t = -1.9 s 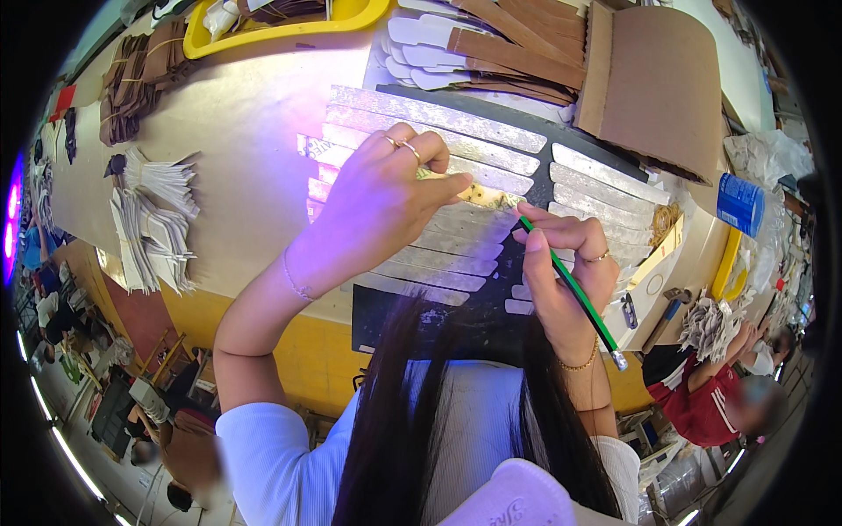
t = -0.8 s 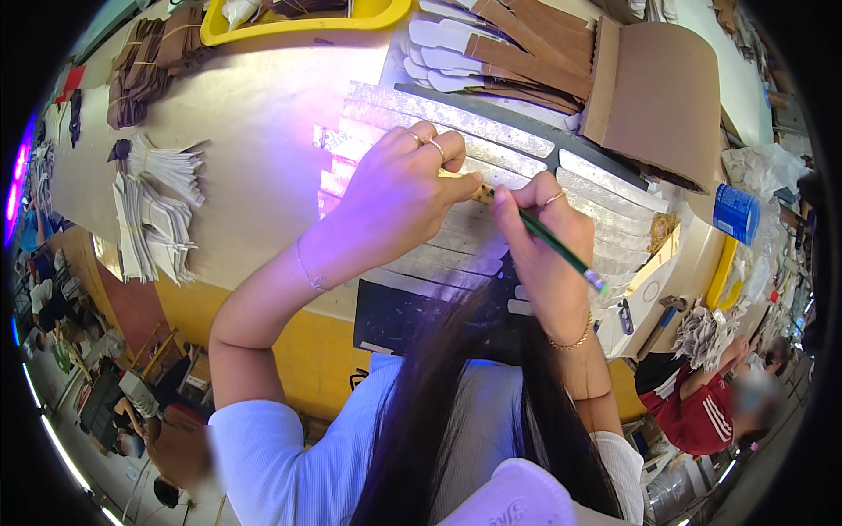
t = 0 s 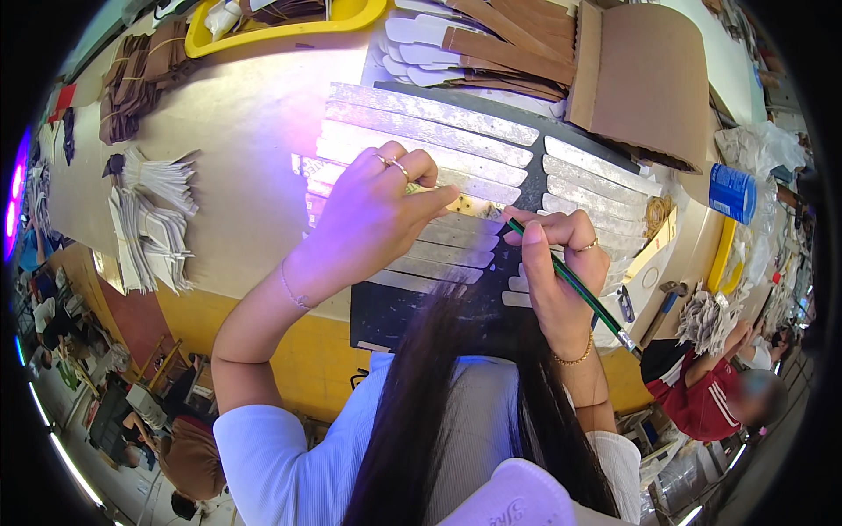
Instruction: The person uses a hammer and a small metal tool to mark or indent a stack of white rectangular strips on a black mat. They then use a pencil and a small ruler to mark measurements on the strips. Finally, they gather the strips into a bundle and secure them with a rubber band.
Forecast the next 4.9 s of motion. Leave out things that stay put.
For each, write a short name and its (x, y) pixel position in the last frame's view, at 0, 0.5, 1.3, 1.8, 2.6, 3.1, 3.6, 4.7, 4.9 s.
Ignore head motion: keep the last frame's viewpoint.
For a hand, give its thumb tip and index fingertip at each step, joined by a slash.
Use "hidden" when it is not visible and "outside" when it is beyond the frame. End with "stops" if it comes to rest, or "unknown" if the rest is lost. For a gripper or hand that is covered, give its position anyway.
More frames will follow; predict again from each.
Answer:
green pencil: (568, 277) (553, 273) (521, 258) (560, 282) (546, 285) (511, 277) (517, 261) (553, 298) (548, 298)
small yellow template ruler: (410, 188) (412, 188) (419, 188) (401, 203) (402, 204) (406, 205) (411, 205) (399, 225) (399, 223)
left hand: (436, 214)/(458, 192) (438, 211)/(458, 194) (442, 207)/(455, 195) (428, 226)/(449, 208) (428, 226)/(451, 208) (428, 224)/(448, 209) (427, 224)/(448, 206) (430, 242)/(438, 230) (428, 241)/(439, 229)
right hand: (519, 225)/(531, 238) (502, 225)/(517, 237) (473, 207)/(497, 222) (514, 236)/(527, 250) (499, 239)/(513, 251) (466, 231)/(487, 238) (465, 222)/(488, 232) (508, 250)/(519, 264) (500, 253)/(511, 267)

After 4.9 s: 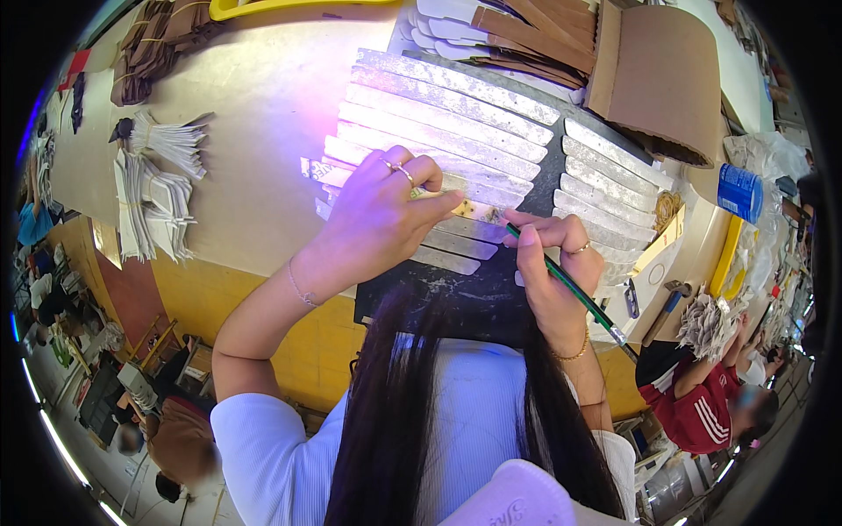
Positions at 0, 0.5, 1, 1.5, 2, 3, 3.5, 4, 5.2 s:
green pencil: (562, 277) (516, 264) (577, 267) (492, 231) (493, 211) (589, 250) (592, 277) (547, 299) (560, 293)
small yellow template ruler: (414, 195) (417, 194) (411, 192) (407, 160) (422, 146) (408, 207) (406, 206) (408, 207) (401, 222)
left hand: (442, 214)/(455, 202) (440, 215)/(458, 201) (444, 216)/(455, 200) (375, 198)/(387, 169) (393, 175)/(403, 156) (437, 228)/(447, 210) (435, 227)/(447, 211) (436, 226)/(451, 213) (432, 246)/(444, 228)
right hand: (516, 229)/(526, 245) (473, 218)/(494, 227) (534, 217)/(543, 217) (472, 219)/(479, 217) (490, 202)/(482, 192) (558, 216)/(583, 193) (563, 233)/(582, 198) (506, 251)/(510, 229) (525, 255)/(524, 248)

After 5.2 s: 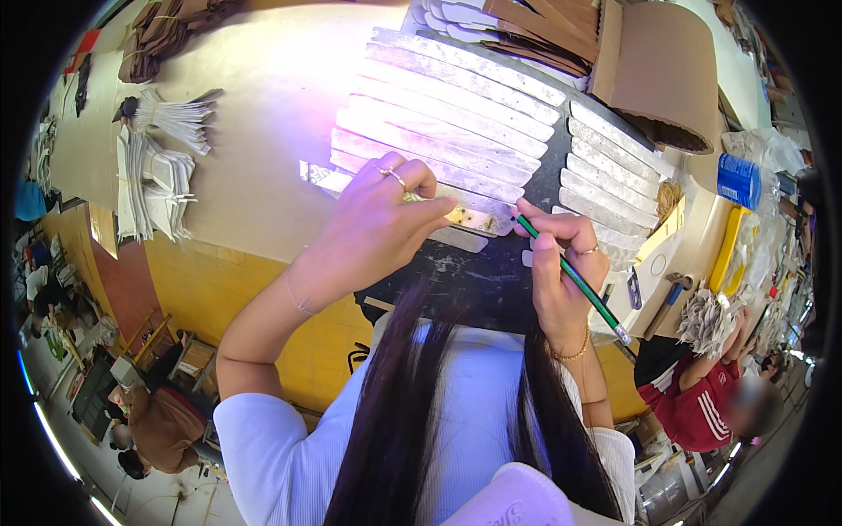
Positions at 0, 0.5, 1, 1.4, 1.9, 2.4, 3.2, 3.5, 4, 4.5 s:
green pencil: (570, 271) (563, 276) (550, 279) (508, 274) (538, 278) (542, 285) (532, 293) (505, 290) (494, 281) (590, 292)
small yellow template ruler: (409, 199) (405, 200) (406, 201) (409, 202) (406, 205) (390, 216) (391, 221) (392, 216) (395, 216) (387, 185)
left hand: (440, 224)/(453, 205) (432, 226)/(447, 206) (433, 225)/(449, 208) (434, 224)/(449, 210) (432, 229)/(445, 210) (420, 240)/(427, 222) (418, 243)/(427, 228) (417, 238)/(428, 223) (420, 239)/(434, 222) (361, 263)/(373, 174)
right hand: (535, 231)/(532, 226) (527, 236)/(527, 232) (510, 242)/(511, 235) (473, 237)/(480, 227) (494, 239)/(497, 230) (504, 249)/(505, 240) (492, 258)/(495, 249) (466, 258)/(472, 247) (457, 249)/(465, 242) (539, 253)/(555, 217)

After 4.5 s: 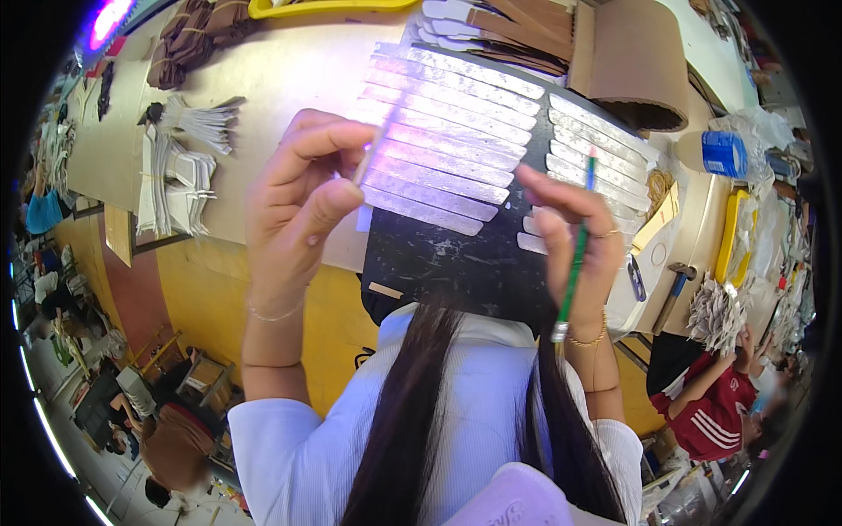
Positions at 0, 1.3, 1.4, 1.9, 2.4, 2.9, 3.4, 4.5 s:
green pencil: (576, 250) (620, 278) (622, 279) (626, 277) (622, 278) (621, 279) (619, 278) (597, 276)
small yellow template ruler: (379, 138) (599, 252) (600, 248) (601, 248) (599, 250) (599, 250) (597, 250) (570, 260)
left hand: (356, 195)/(369, 136) (512, 225)/(517, 205) (511, 223)/(516, 206) (511, 223)/(515, 209) (510, 224)/(516, 211) (509, 227)/(515, 215) (511, 229)/(518, 218) (522, 261)/(535, 242)
right hand: (523, 216)/(534, 182) (595, 266)/(614, 226) (600, 264)/(615, 226) (605, 265)/(618, 227) (600, 266)/(612, 230) (600, 266)/(611, 229) (596, 264)/(609, 227) (568, 272)/(580, 252)

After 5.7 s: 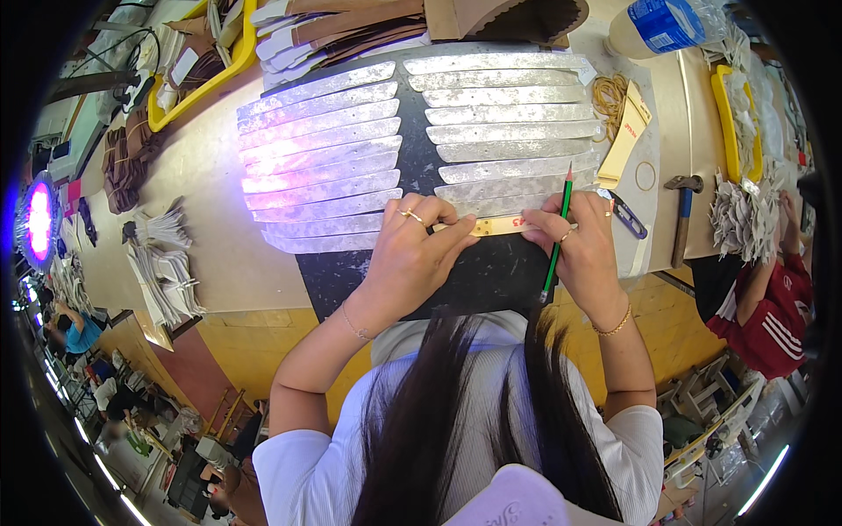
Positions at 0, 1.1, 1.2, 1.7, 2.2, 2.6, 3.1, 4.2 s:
green pencil: (559, 233) (539, 290) (539, 290) (532, 291) (549, 284) (558, 291) (551, 284) (551, 260)
small yellow template ruler: (518, 224) (524, 219) (524, 219) (525, 219) (525, 219) (526, 205) stops
left hand: (470, 245)/(473, 223) (468, 239)/(473, 222) (468, 240)/(474, 222) (469, 238)/(474, 224) (470, 240)/(475, 224) (467, 225)/(473, 203) stops
right hand: (533, 233)/(530, 212) (515, 263)/(513, 252) (514, 265)/(513, 253) (508, 260)/(510, 250) (515, 255)/(513, 244) (527, 258)/(525, 251) (517, 251)/(518, 241) (508, 227)/(510, 221)

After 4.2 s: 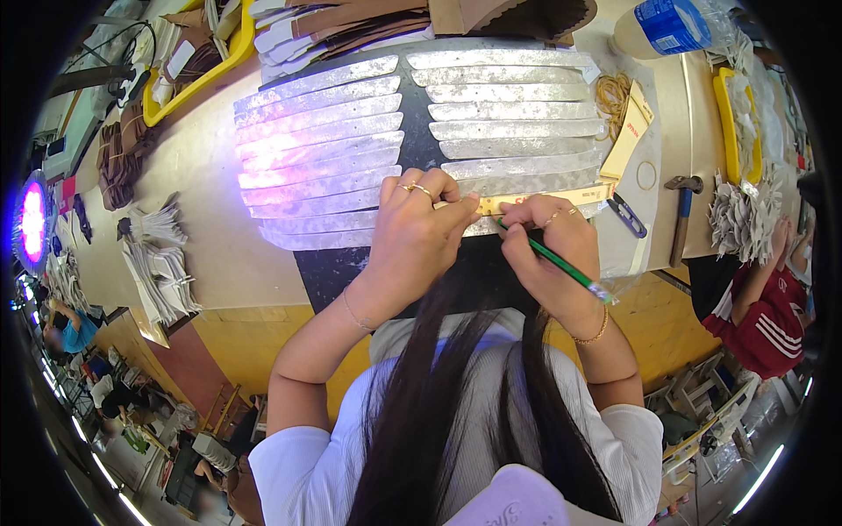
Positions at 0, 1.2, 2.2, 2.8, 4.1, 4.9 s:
green pencil: (553, 259) (550, 250) (582, 234) (569, 233) (616, 207) (595, 208)
small yellow template ruler: (524, 201) (529, 185) (534, 169) (530, 165) (540, 150) (533, 148)
left hand: (472, 217)/(474, 204) (475, 199)/(476, 184) (482, 187)/(481, 166) (481, 184)/(479, 164) (482, 169)/(482, 150) (477, 164)/(477, 145)
right hand: (509, 226)/(512, 219) (513, 217)/(517, 208) (548, 198)/(544, 181) (532, 196)/(531, 186) (588, 155)/(555, 155) (551, 158)/(541, 172)

